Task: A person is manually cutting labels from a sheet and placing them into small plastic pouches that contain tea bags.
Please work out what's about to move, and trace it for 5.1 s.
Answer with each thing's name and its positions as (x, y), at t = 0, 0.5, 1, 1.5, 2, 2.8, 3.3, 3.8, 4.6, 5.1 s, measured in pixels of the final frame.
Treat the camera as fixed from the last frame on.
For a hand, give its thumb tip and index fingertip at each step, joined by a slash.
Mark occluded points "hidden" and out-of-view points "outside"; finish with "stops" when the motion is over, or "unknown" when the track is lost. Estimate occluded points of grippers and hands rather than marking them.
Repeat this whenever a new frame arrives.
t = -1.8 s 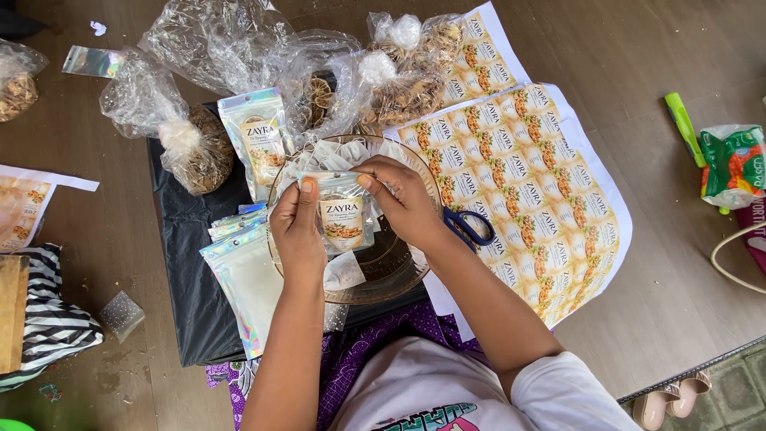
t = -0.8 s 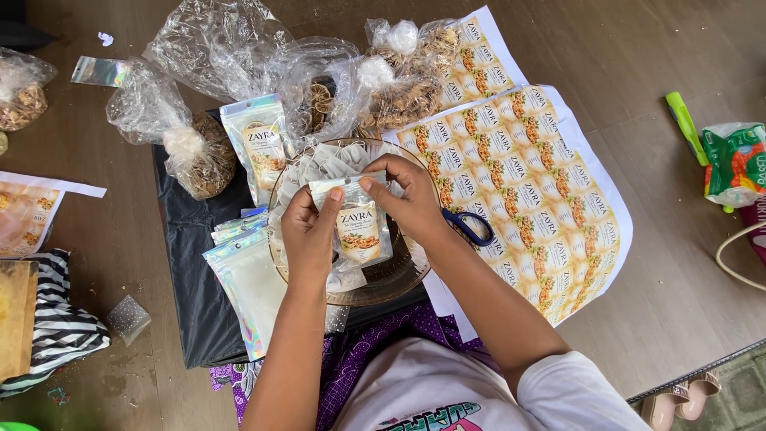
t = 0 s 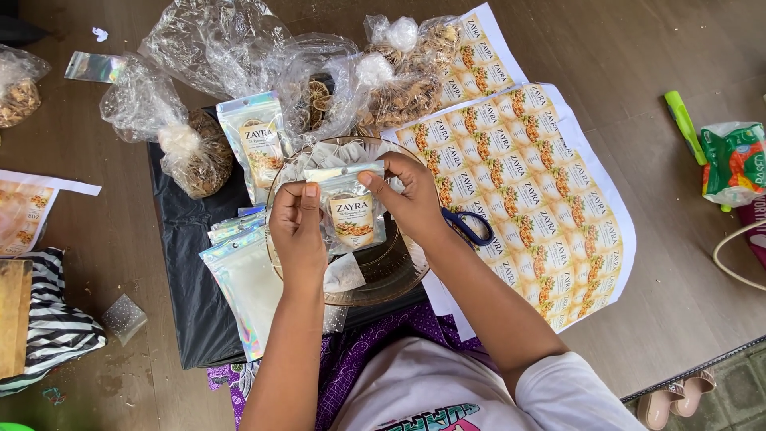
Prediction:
holographic ZAYRA pouch: (351, 208) (349, 212) (349, 216) (351, 209) (346, 196) (339, 210) (352, 218) (347, 215) (357, 182) (349, 169)
left hand: (311, 183)/(318, 197) (337, 190)/(332, 198) (327, 187)/(334, 194) (326, 178)/(338, 183) (326, 195)/(330, 194) (312, 185)/(315, 202) (344, 193)/(341, 191) (318, 189)/(329, 204) (353, 189)/(348, 177) (348, 193)/(333, 170)
right hand: (362, 172)/(366, 183) (356, 180)/(357, 183) (359, 176)/(354, 184) (370, 167)/(357, 171) (370, 165)/(368, 170) (353, 186)/(355, 189) (354, 182)/(362, 189) (362, 175)/(358, 188) (384, 158)/(379, 172) (369, 163)/(364, 160)

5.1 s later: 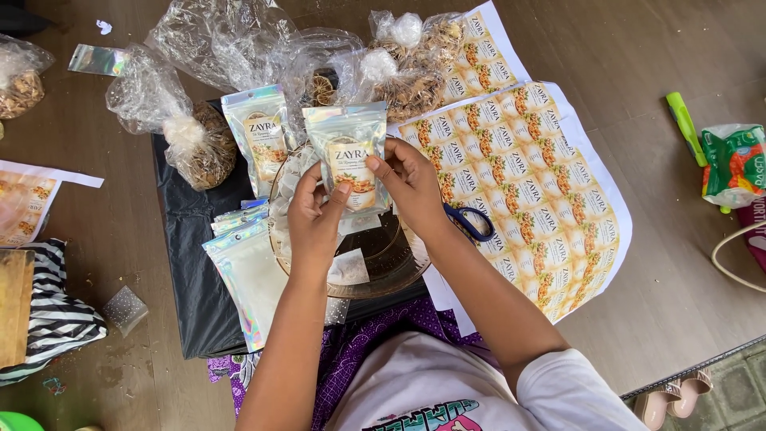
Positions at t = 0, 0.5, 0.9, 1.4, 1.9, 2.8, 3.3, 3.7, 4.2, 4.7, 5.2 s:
holographic ZAYRA pouch: (351, 162) (215, 98) (218, 139) (223, 150) (227, 153) (221, 152) (231, 150) (224, 146) stops
white tea bag: (347, 268) (347, 268) (347, 268) (347, 268) (347, 268) (348, 286) stops
left hand: (349, 185)/(335, 163) (225, 129)/(204, 114) (218, 162)/(206, 147) (216, 175)/(200, 157) (224, 184)/(194, 162) (260, 195)/(223, 159) (265, 193)/(236, 158) (268, 175)/(257, 153) (256, 200)/(256, 183) (281, 180)/(274, 173) (263, 193)/(243, 170)
right hand: (371, 155)/(365, 152) (335, 244)/(335, 240) (343, 257)/(346, 253) (339, 251)/(341, 250) (339, 251)/(339, 250) (349, 306)/(348, 285) (352, 308)/(347, 286) (347, 305)/(346, 284) (319, 164)/(320, 160) (307, 143)/(316, 147) (279, 104)/(294, 97)

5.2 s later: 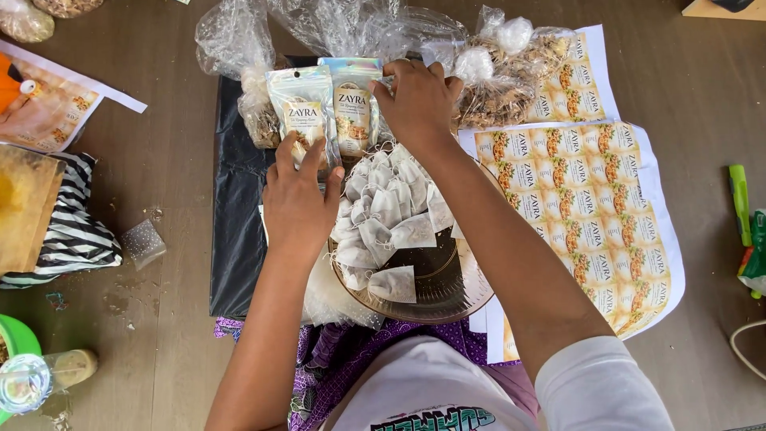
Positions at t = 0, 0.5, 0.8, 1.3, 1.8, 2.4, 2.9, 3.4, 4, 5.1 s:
holographic ZAYRA pouch: (304, 117) (319, 117) (317, 115) (320, 123) stops
holographic ZAYRA pouch: (352, 105) (368, 102) (368, 105) stops
small clear dotted plastic sleeve: hidden hidden hidden hidden hidden (355, 314) (349, 313) (355, 313) (418, 230) (445, 215)
left hand: (336, 172)/(321, 142) (361, 175)/(336, 147) (351, 171)/(335, 149) (277, 159)/(261, 120) (338, 249)/(346, 222) (356, 333)/(355, 306) (343, 330)/(342, 288) (349, 318)/(341, 298) (405, 207)/(407, 199) (431, 211)/(427, 210)
right hand: (371, 81)/(385, 77) (402, 82)/(406, 93) (397, 88)/(403, 87) (415, 115)/(410, 79) (435, 261)/(429, 243) (383, 338)/(375, 320) (361, 320)/(376, 321) (371, 309)/(377, 306) (447, 241)/(443, 239) (467, 216)/(475, 198)

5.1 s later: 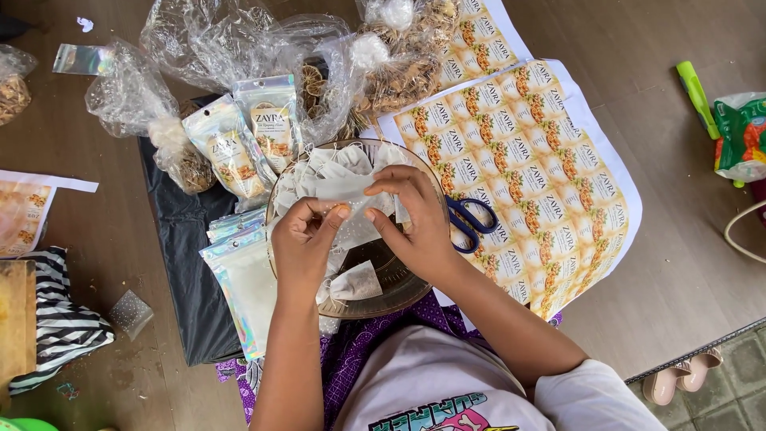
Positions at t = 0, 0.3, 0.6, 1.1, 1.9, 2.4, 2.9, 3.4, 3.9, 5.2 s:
small clear dotted plastic sleeve: (353, 208) (354, 207) (361, 212) (359, 210) (341, 214) (351, 211) (348, 206) (346, 212) (322, 184) (322, 186)
left hand: (344, 208)/(341, 208) (351, 210)/(341, 209) (351, 206)/(342, 209) (338, 208)/(351, 217) (353, 216)/(315, 171) (338, 211)/(325, 184) (353, 220)/(348, 193) (342, 212)/(338, 213) (315, 202)/(312, 208) (317, 208)/(312, 214)
right hand: (369, 204)/(368, 185) (364, 206)/(366, 172) (375, 200)/(377, 167) (384, 197)/(363, 200) (372, 204)/(365, 202) (362, 218)/(365, 208) (365, 206)/(363, 206) (359, 218)/(360, 206) (361, 227)/(351, 211) (346, 280)/(345, 273)

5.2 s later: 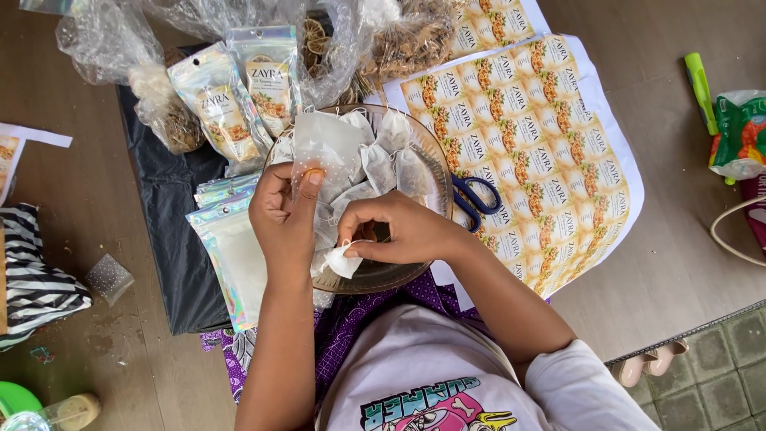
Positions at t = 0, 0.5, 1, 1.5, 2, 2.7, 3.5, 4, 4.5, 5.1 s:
small clear dotted plastic sleeve: (323, 148) (338, 153) (340, 165) (345, 169) (337, 167) (344, 167) (342, 168) (342, 168) (339, 168) (337, 162)
white tea bag: (343, 260) (382, 132) (361, 153) (346, 161) (339, 161) (341, 173) (342, 175) (336, 173) stops
left hand: (317, 172)/(312, 179) (324, 170)/(323, 172) (332, 170)/(332, 167) (350, 176)/(344, 163) (339, 174)/(332, 160) (343, 179)/(335, 155) (343, 177)/(337, 159) (334, 173)/(331, 154) (329, 172)/(326, 152) (348, 192)/(312, 128)
right hand: (345, 252)/(345, 244) (381, 136)/(410, 111) (370, 153)/(385, 139) (365, 156)/(357, 146) (366, 156)/(357, 133) (348, 182)/(346, 164) (356, 187)/(342, 166) (350, 162)/(346, 162) (352, 174)/(348, 156) (350, 160)/(363, 160)

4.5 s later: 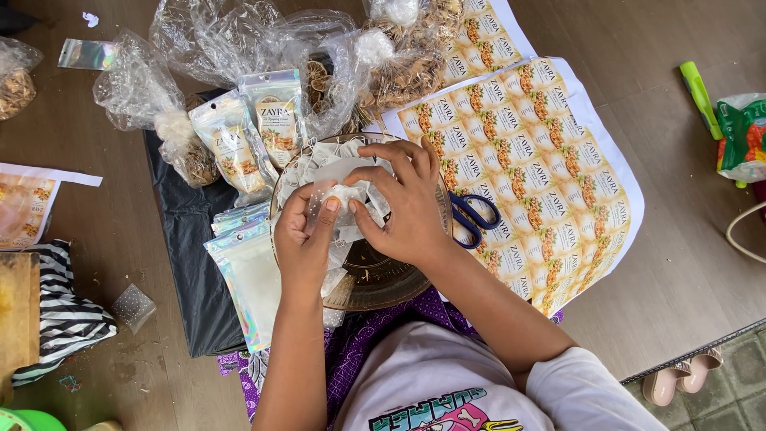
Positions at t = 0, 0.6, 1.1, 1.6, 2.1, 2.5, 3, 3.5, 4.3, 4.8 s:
small clear dotted plastic sleeve: (341, 195) (339, 190) (343, 191) (319, 186) (293, 182) (291, 184) (292, 180) (325, 182) (337, 200) (336, 201)
white tea bag: (340, 200) (337, 197) (338, 197) (320, 200) (295, 194) (293, 194) (293, 191) (325, 192) (332, 200) (329, 199)
dried citrus slice: hidden hidden hidden hidden hidden hidden (314, 83) (336, 153) (339, 177) (335, 188)
left hand: (332, 200)/(329, 182) (350, 217)/(316, 160) (345, 208)/(325, 165) (312, 203)/(301, 180) (287, 198)/(276, 176) (289, 196)/(278, 176) (288, 194)/(278, 173) (324, 203)/(305, 168) (330, 198)/(326, 169) (320, 195)/(320, 167)
right hand: (353, 200)/(349, 184) (351, 188)/(363, 187) (354, 192)/(353, 179) (360, 171)/(349, 150) (341, 83)/(325, 94) (340, 106)/(332, 103) (320, 73)/(311, 73) (343, 151)/(340, 135) (346, 170)/(346, 160) (337, 185)/(328, 181)

